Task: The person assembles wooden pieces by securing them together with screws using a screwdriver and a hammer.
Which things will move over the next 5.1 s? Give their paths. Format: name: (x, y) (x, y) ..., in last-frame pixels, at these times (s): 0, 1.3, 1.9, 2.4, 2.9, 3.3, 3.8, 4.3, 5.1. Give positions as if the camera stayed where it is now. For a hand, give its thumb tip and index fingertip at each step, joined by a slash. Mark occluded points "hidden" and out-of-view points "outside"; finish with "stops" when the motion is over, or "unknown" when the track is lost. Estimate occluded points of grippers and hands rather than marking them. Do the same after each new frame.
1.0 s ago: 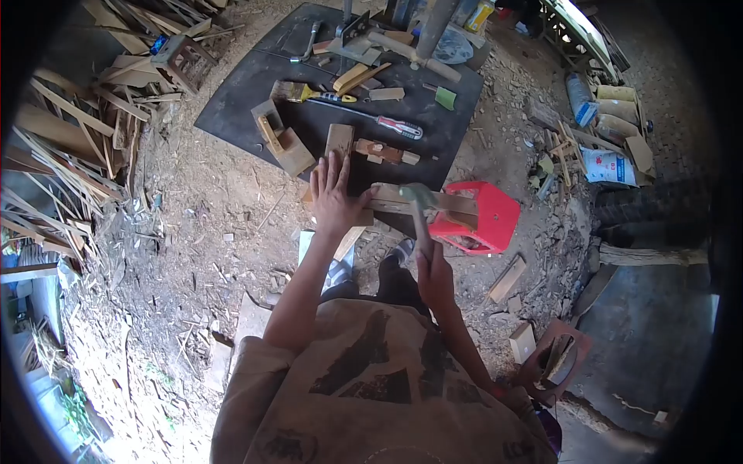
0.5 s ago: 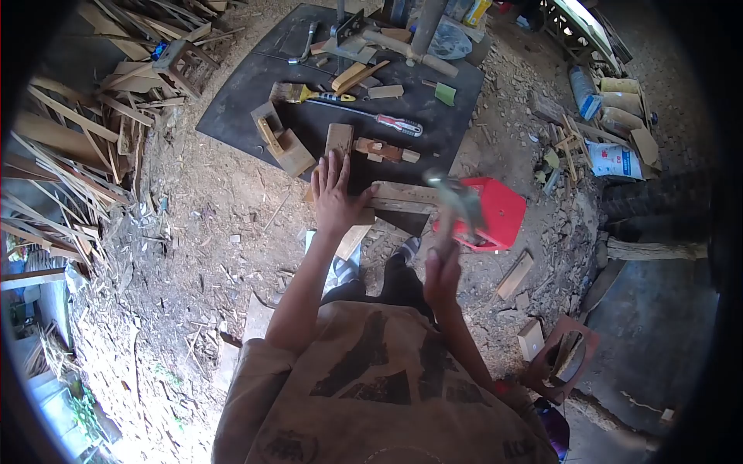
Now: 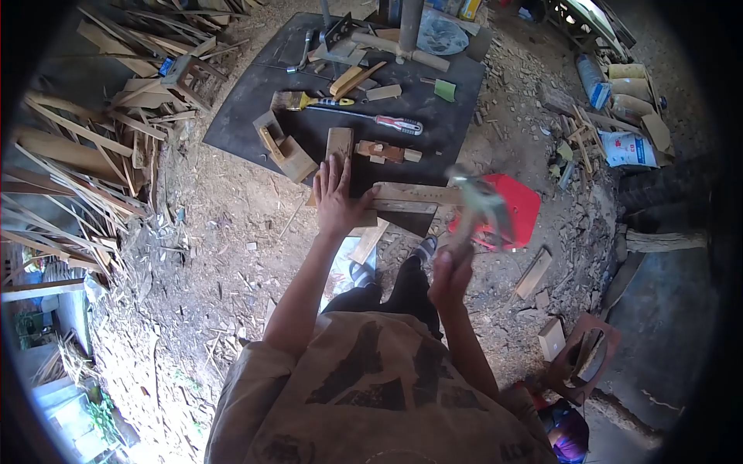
claw hammer with wooden handle: (467, 230) (453, 217) (437, 225) (441, 216) (493, 195) (462, 129) (455, 125) (462, 129) (457, 121)
joined wooden frame piece: (385, 197) (390, 195) (387, 195) (391, 194) (395, 189) (401, 183) (404, 184) (403, 189) (340, 140)
left hand: (376, 190)/(345, 156) (376, 190)/(348, 157) (375, 191)/(345, 159) (376, 190)/(348, 156) (374, 187)/(352, 152) (404, 192)/(394, 163) (406, 193)/(399, 172) (399, 196)/(401, 180) (311, 163)/(332, 163)
right hand: (442, 254)/(448, 243) (451, 254)/(457, 246) (434, 260)/(443, 247) (444, 247)/(452, 238) (493, 219)/(507, 207) (475, 147)/(484, 131) (480, 146)/(486, 129) (491, 169)/(499, 150) (490, 191)/(491, 177)

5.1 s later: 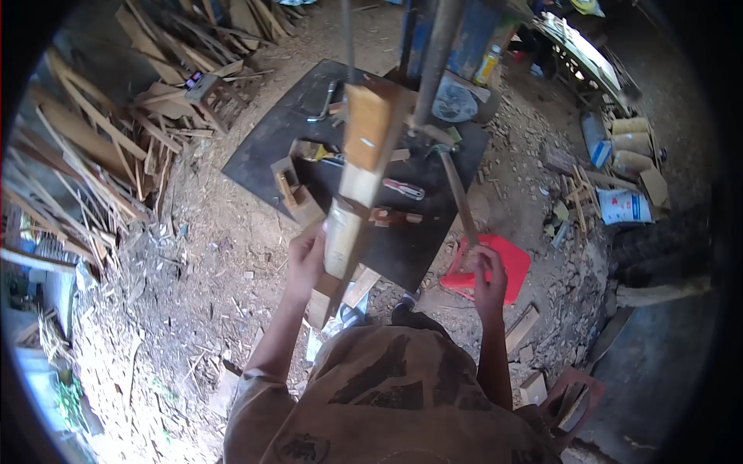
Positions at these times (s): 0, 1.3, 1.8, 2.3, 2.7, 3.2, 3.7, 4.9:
joined wooden frame piece: (352, 209) (283, 322) (304, 269) (353, 239) (387, 211) (395, 186) (390, 182) (403, 183)
left hand: (325, 226)/(342, 227) (265, 296)/(268, 293) (253, 278)/(277, 253) (288, 238)/(308, 216) (341, 217)/(349, 207) (352, 183)/(370, 190) (356, 178)/(367, 187) (367, 300)/(367, 288)
right hand: (475, 260)/(478, 247) (302, 340)/(300, 337) (380, 281)/(352, 293) (434, 264)/(431, 239) (458, 211)/(450, 209) (454, 177)/(450, 187) (451, 180)/(455, 189) outside

